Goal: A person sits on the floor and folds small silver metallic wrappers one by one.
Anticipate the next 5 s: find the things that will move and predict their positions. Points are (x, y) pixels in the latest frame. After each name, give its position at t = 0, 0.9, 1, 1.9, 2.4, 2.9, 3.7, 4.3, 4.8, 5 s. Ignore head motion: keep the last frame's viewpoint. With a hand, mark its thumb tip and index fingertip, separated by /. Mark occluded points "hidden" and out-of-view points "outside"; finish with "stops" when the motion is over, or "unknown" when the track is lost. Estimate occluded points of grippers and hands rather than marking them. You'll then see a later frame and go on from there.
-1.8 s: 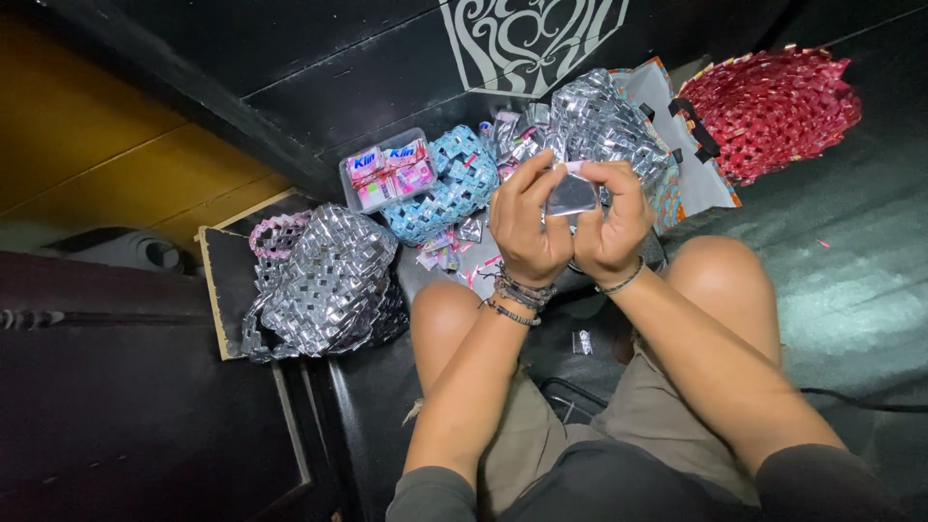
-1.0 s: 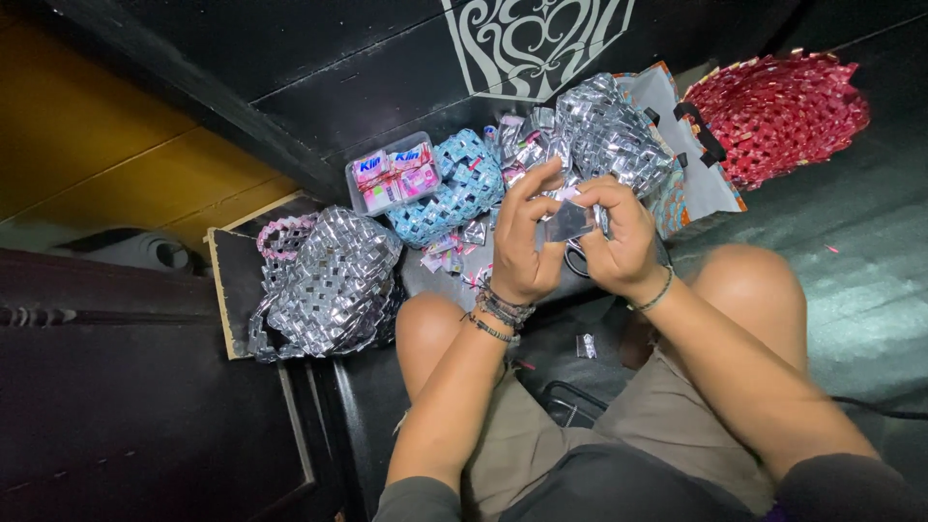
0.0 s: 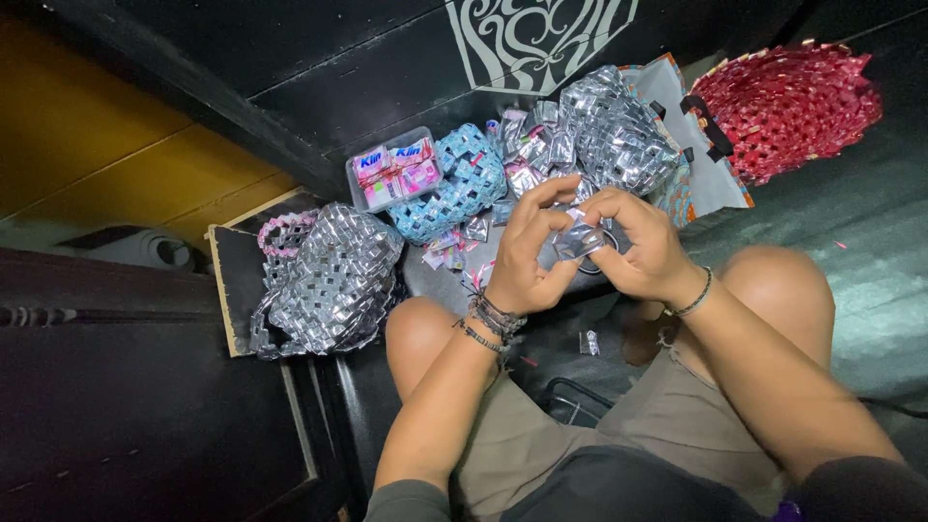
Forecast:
small silver and pink foil wrapper: (577, 236) (566, 198) (566, 199) (563, 238) (564, 241) (558, 226) (553, 206) (554, 206) (549, 199) (553, 197)
left hand: (583, 246)/(578, 232) (554, 192)/(540, 177) (549, 193)/(549, 176) (563, 247)/(550, 238) (563, 246)/(545, 259) (564, 233)/(556, 213) (549, 211)/(551, 208) (550, 208)/(551, 212) (546, 205)/(546, 199) (549, 204)/(550, 200)
right hand: (586, 234)/(587, 226) (578, 196)/(581, 169) (579, 199)/(577, 172) (580, 240)/(585, 239) (573, 245)/(590, 251) (571, 220)/(580, 208) (560, 208)/(560, 195) (569, 208)/(564, 206) (567, 209)/(568, 191) (567, 212)/(574, 181)

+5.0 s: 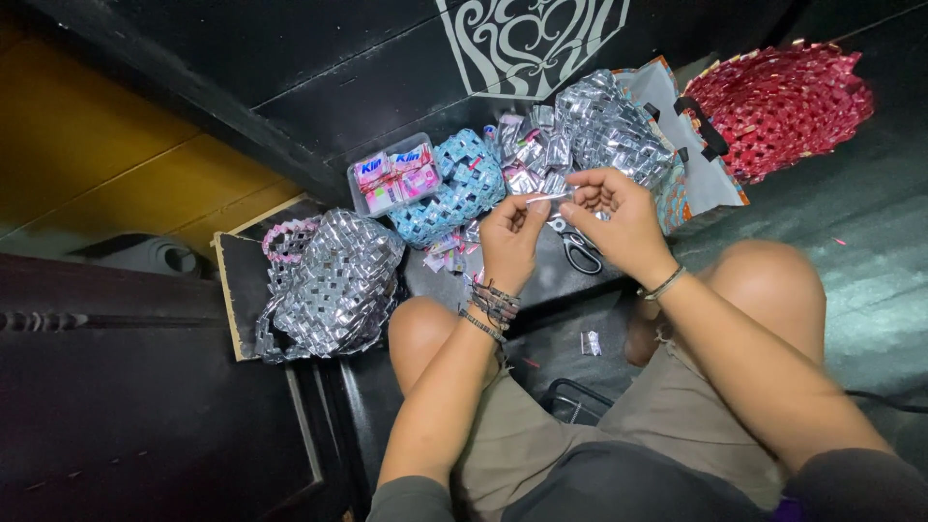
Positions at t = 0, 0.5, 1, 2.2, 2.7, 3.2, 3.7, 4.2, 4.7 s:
left hand: (545, 203)/(546, 199) (542, 195)/(548, 201) (543, 197)/(547, 204) (552, 195)/(559, 215) (555, 198)/(563, 213) (552, 200)/(561, 210) (554, 199)/(552, 191) (550, 196)/(552, 195) (552, 196)/(549, 182)
right hand: (562, 210)/(568, 180) (575, 186)/(572, 192) (566, 192)/(567, 200) (560, 192)/(564, 190) (562, 191)/(567, 194) (575, 183)/(571, 174) (567, 203)/(569, 200) (556, 202)/(560, 194) (564, 196)/(569, 176)

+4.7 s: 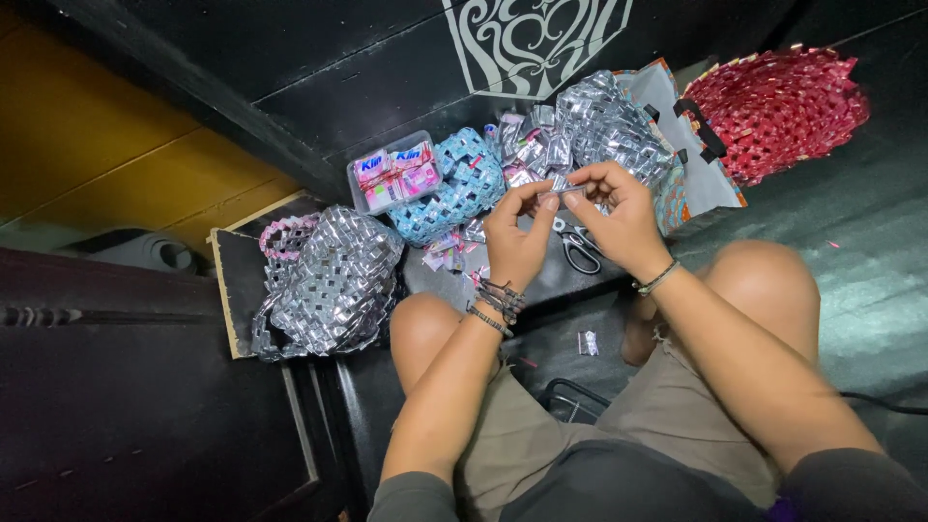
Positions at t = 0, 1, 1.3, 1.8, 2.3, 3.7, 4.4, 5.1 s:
small silver and pink foil wrapper: (561, 191) (551, 197) (557, 197) (559, 195) (563, 197) (564, 193) (571, 207) (575, 215)
left hand: (556, 197)/(552, 183) (552, 204)/(547, 188) (551, 196)/(554, 193) (552, 195)/(556, 195) (548, 192)/(554, 194) (558, 205)/(556, 197) (555, 208)/(559, 197) (554, 219)/(559, 215)
right hand: (567, 197)/(572, 177) (567, 201)/(570, 192) (562, 200)/(562, 187) (560, 201)/(563, 191) (575, 193)/(576, 187) (566, 199)/(567, 182) (591, 200)/(581, 187) (599, 208)/(592, 205)

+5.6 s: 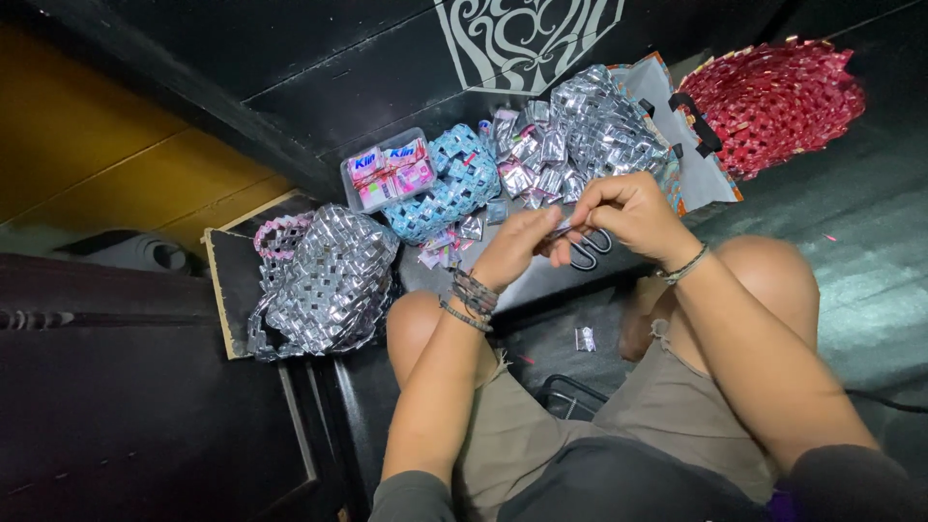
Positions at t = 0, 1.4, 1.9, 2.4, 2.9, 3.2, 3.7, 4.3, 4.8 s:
small silver and pink foil wrapper: (566, 223) (561, 208) (568, 197) (567, 210) (570, 209) (574, 207) (572, 215) (573, 196) (572, 191)
left hand: (551, 208)/(573, 232) (543, 207)/(550, 234) (553, 205)/(561, 226) (554, 204)/(571, 234) (557, 210)/(561, 244) (564, 215)/(563, 245) (563, 204)/(580, 239) (561, 201)/(568, 234) (567, 195)/(572, 227)
right hand: (588, 220)/(577, 222) (575, 202)/(574, 207) (590, 172)/(577, 186) (566, 203)/(564, 204) (572, 200)/(574, 205) (581, 190)/(583, 206) (575, 199)/(575, 212) (580, 176)/(583, 200) (579, 176)/(578, 194)

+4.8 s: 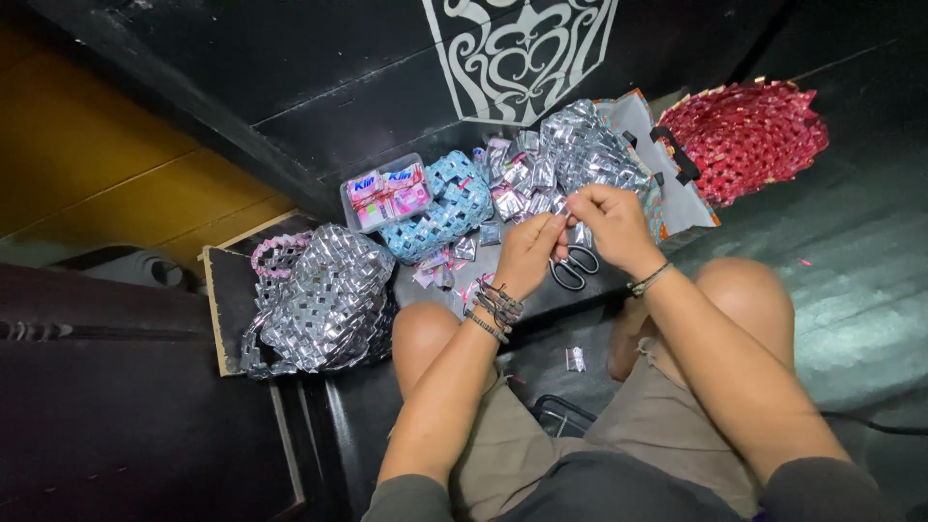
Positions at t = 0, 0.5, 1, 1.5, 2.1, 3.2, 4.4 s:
small silver and pink foil wrapper: (566, 212) (561, 223) (552, 213) (550, 216) (554, 216) (557, 209) (558, 273)
left hand: (560, 215)/(565, 245) (546, 230)/(548, 257) (544, 219)/(550, 228) (541, 215)/(545, 231) (539, 220)/(542, 220) (541, 199)/(540, 207) (552, 286)/(534, 281)
right hand: (572, 198)/(571, 214) (574, 223)/(562, 203) (576, 220)/(573, 198) (558, 221)/(556, 212) (567, 218)/(567, 228) (572, 198)/(571, 200) (588, 279)/(594, 279)

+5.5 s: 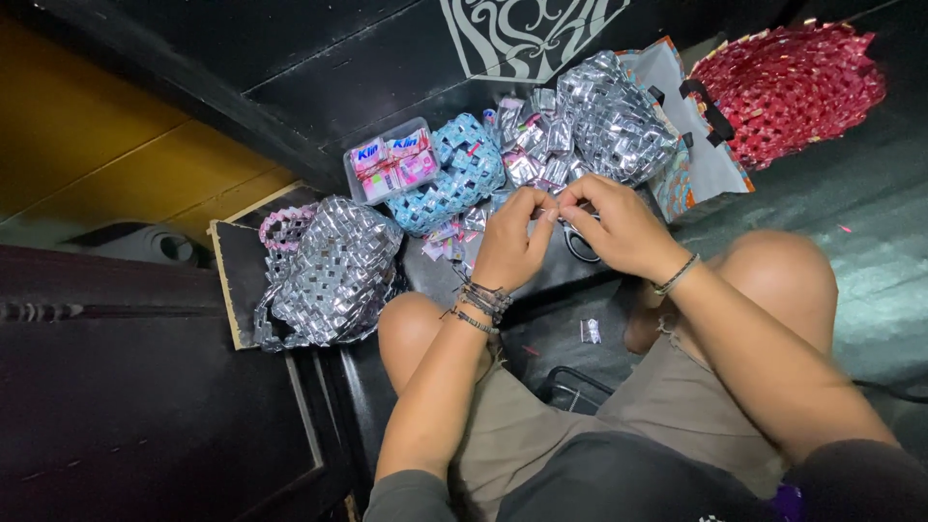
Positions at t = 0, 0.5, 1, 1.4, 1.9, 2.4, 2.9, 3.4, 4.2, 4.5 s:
small silver and pink foil wrapper: (558, 212) (559, 197) (547, 194) (561, 189) (554, 194) (557, 199) (560, 196) (553, 195) (560, 185) (563, 181)
left hand: (553, 210)/(553, 212) (541, 202)/(546, 206) (543, 196)/(539, 187) (552, 199)/(548, 182) (549, 200)/(549, 189) (543, 200)/(549, 201) (552, 201)/(553, 192) (544, 198)/(547, 196) (553, 190)/(554, 184) (547, 184)/(549, 182)
right hand: (566, 210)/(568, 208) (578, 194)/(571, 193) (553, 209)/(544, 185) (559, 198)/(557, 181) (562, 196)/(560, 186) (572, 197)/(569, 199) (571, 198)/(567, 188) (566, 195)/(564, 195) (569, 187)/(566, 182) (580, 175)/(579, 173)

